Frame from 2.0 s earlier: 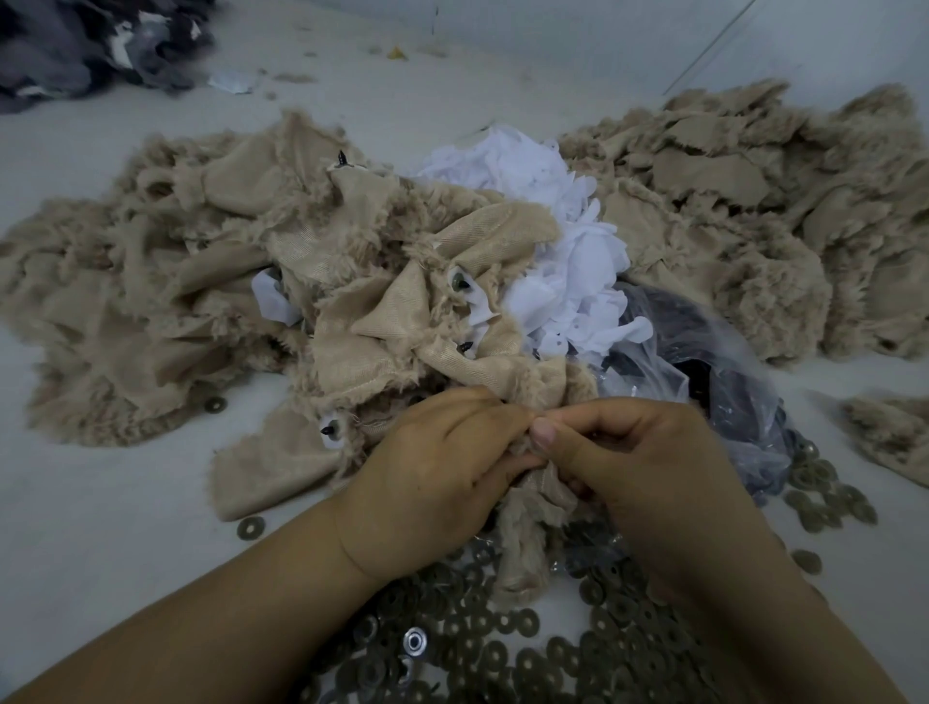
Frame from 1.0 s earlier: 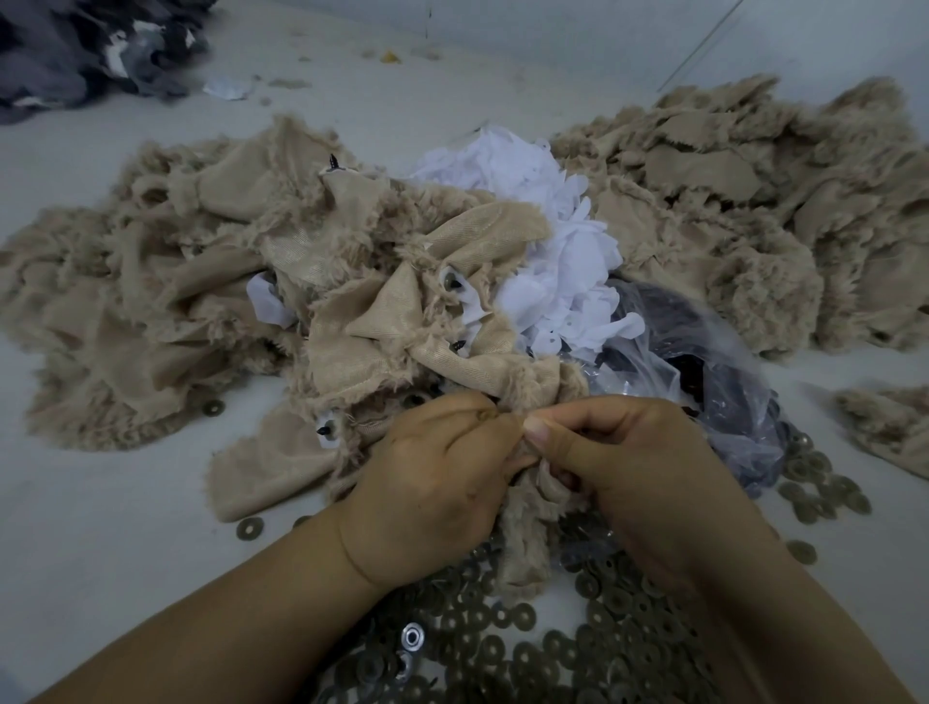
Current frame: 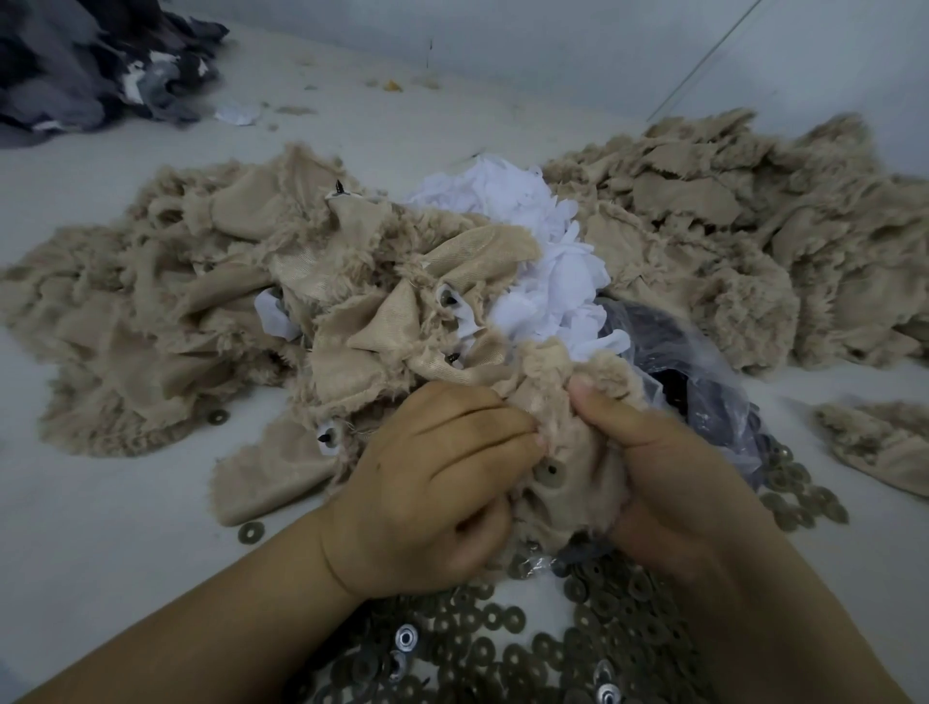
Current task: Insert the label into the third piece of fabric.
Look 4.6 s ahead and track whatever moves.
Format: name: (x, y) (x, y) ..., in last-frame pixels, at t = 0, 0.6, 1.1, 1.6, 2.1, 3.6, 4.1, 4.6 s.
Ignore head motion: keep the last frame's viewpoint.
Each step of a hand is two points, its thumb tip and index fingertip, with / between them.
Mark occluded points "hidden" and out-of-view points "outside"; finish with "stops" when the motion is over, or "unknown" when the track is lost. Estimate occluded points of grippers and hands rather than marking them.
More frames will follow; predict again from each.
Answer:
tan furry fabric piece: (563, 453) (539, 447) (549, 450) (542, 456) (542, 463) (497, 446) (506, 451) (509, 451)
left hand: (496, 445)/(533, 422) (491, 369)/(487, 396) (510, 398)/(502, 429) (515, 381)/(512, 421) (518, 394)/(523, 423) (479, 372)/(483, 383) (498, 379)/(496, 388) (504, 383)/(501, 395)
right hand: (560, 380)/(508, 380) (560, 389)/(538, 366) (571, 389)/(547, 366) (539, 395)/(499, 390) (525, 402)/(483, 393) (564, 437)/(551, 437) (572, 472)/(579, 473) (547, 466)/(544, 435)

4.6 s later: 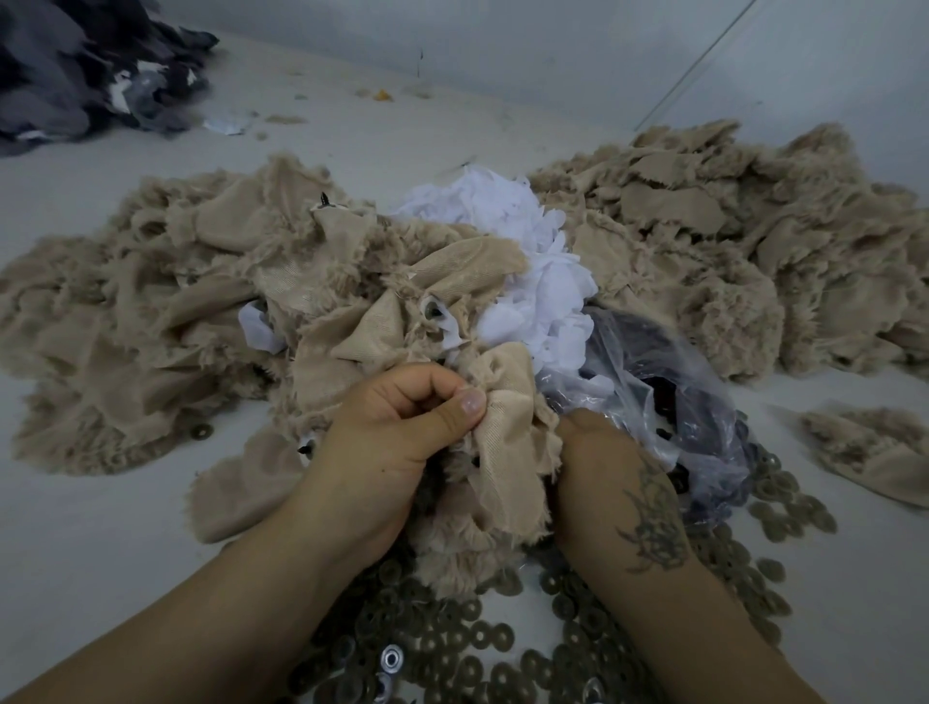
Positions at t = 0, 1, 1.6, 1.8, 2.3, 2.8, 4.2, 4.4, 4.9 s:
tan furry fabric piece: (493, 467) (499, 469) (513, 473) (517, 474) (519, 475) (525, 469) (532, 471) stops
left hand: (488, 399)/(486, 409) (499, 401)/(489, 411) (520, 420)/(515, 424) (514, 420)/(517, 423) (512, 420)/(509, 429) (517, 427)/(511, 444) (511, 422)/(508, 433) (518, 422)/(530, 409) (525, 423)/(521, 422)
right hand: (536, 478)/(532, 447) (554, 436)/(551, 457) (529, 430)/(501, 410) (523, 434)/(499, 414) (516, 422)/(499, 426) (500, 420)/(495, 437) (531, 412)/(520, 435) (532, 409)/(528, 446) (534, 407)/(540, 449)

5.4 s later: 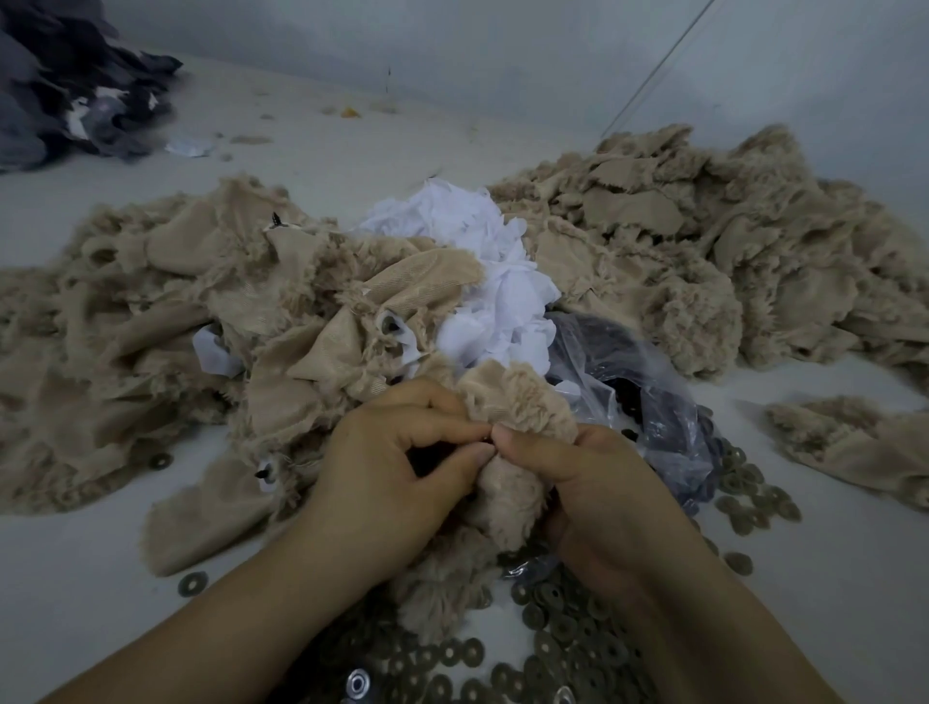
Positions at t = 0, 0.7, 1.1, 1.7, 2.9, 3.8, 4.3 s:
tan furry fabric piece: (501, 491) (478, 503) (477, 506) (475, 507) (477, 504) (469, 498) (488, 510)
white fabric label: hidden hidden hidden hidden hidden (482, 333) (490, 458)
white fabric label: hidden hidden hidden (560, 339) (446, 697) stops
left hand: (486, 443)/(501, 426) (553, 375)/(571, 376) (565, 368)/(549, 376) (554, 315)/(544, 329) (503, 363)/(496, 377) (476, 322)/(500, 330) (470, 472)/(506, 476)
right hand: (497, 439)/(468, 428) (486, 451)/(477, 450) (479, 458)/(477, 467) (478, 452)/(475, 464) (481, 452)/(475, 459) (476, 455)/(470, 461) (488, 454)/(478, 457)

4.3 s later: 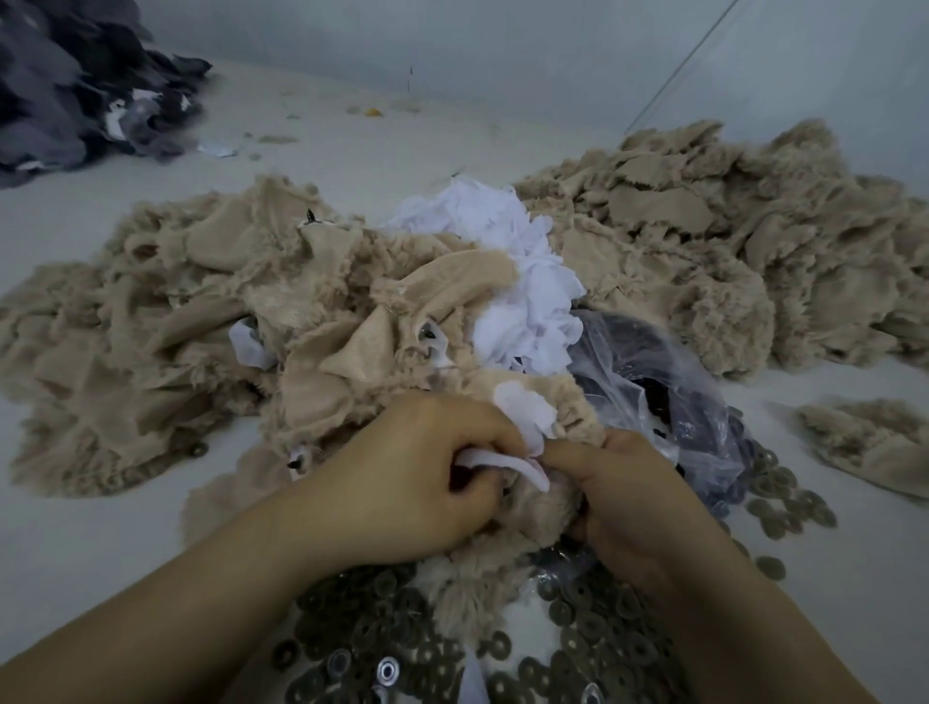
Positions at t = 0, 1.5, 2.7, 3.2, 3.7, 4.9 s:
tan furry fabric piece: (515, 505) (520, 503) (511, 512) (509, 495) (505, 495) (500, 495)
white fabric label: (520, 453) (527, 474) (543, 464) (533, 488) (518, 488) (522, 487)
left hand: (499, 466)/(536, 471) (492, 348)/(489, 374) (530, 417)/(524, 438) (514, 433)/(514, 456) (516, 429)/(487, 449) (499, 428)/(489, 469)
right hand: (515, 450)/(506, 453) (539, 429)/(533, 467) (525, 434)/(510, 459) (524, 450)/(523, 480) (514, 424)/(506, 439) (516, 434)/(520, 449)

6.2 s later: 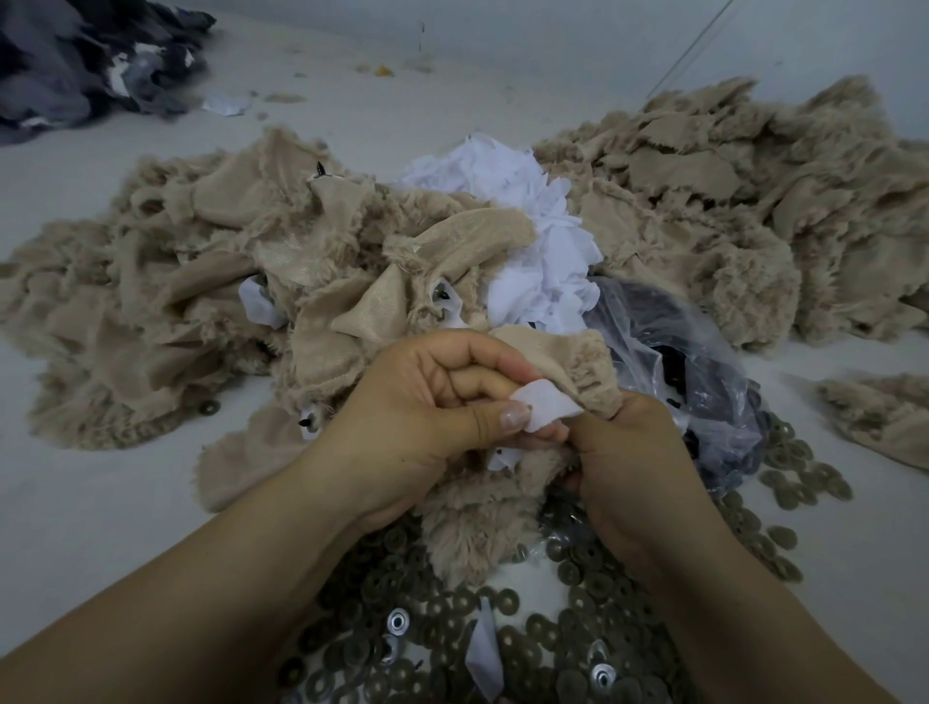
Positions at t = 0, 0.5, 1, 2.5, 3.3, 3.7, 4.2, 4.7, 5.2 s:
tan furry fabric piece: (508, 472) (505, 470) (527, 451) (514, 455) (492, 456) (495, 453) (504, 463) (520, 452) (511, 459)
white fabric label: (540, 414) (536, 421) (549, 444) (532, 462) (531, 464) stops
olive plastic washer: hidden hidden hidden hidden hidden (408, 508) (440, 477) (473, 444) (508, 409)
left hand: (530, 417)/(540, 385) (527, 437)/(548, 388) (533, 419)/(528, 413) (501, 395)/(501, 420) (403, 556)/(400, 538) (389, 512)/(383, 497) (494, 435)/(491, 442) (499, 504)/(497, 499) (504, 408)/(495, 415)
right hand: (535, 399)/(521, 387) (524, 398)/(518, 387) (535, 383)/(527, 408) (529, 401)/(513, 404) (524, 397)/(523, 421) (526, 396)/(516, 409) stops

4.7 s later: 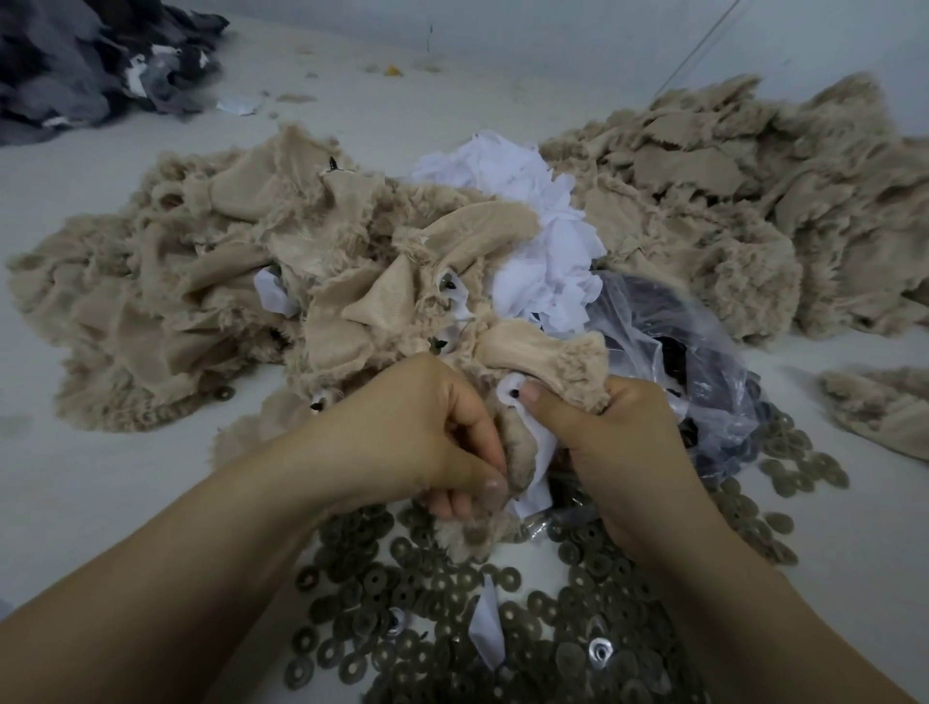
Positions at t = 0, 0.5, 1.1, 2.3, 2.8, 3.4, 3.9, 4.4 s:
white fabric label: (539, 447) (537, 451) (534, 453) (572, 426) (563, 424) (567, 423) (564, 415) (563, 407)
olive plastic washer: (477, 427) (511, 393) (520, 389) (550, 372) (548, 366) (550, 363) (544, 369) (541, 363)
left hand: (502, 483)/(500, 477) (508, 392)/(499, 399) (513, 391)/(520, 379) (486, 419)/(484, 422) (506, 400)/(507, 411) (524, 399)/(496, 409) (492, 385)/(488, 416) (513, 379)/(507, 403)
right hand: (525, 385)/(522, 385) (525, 386)/(518, 390) (524, 382)/(518, 392) (561, 359)/(548, 370) (521, 397)/(528, 389) (521, 397)/(522, 381) (518, 413)/(524, 372) (517, 411)/(523, 378)

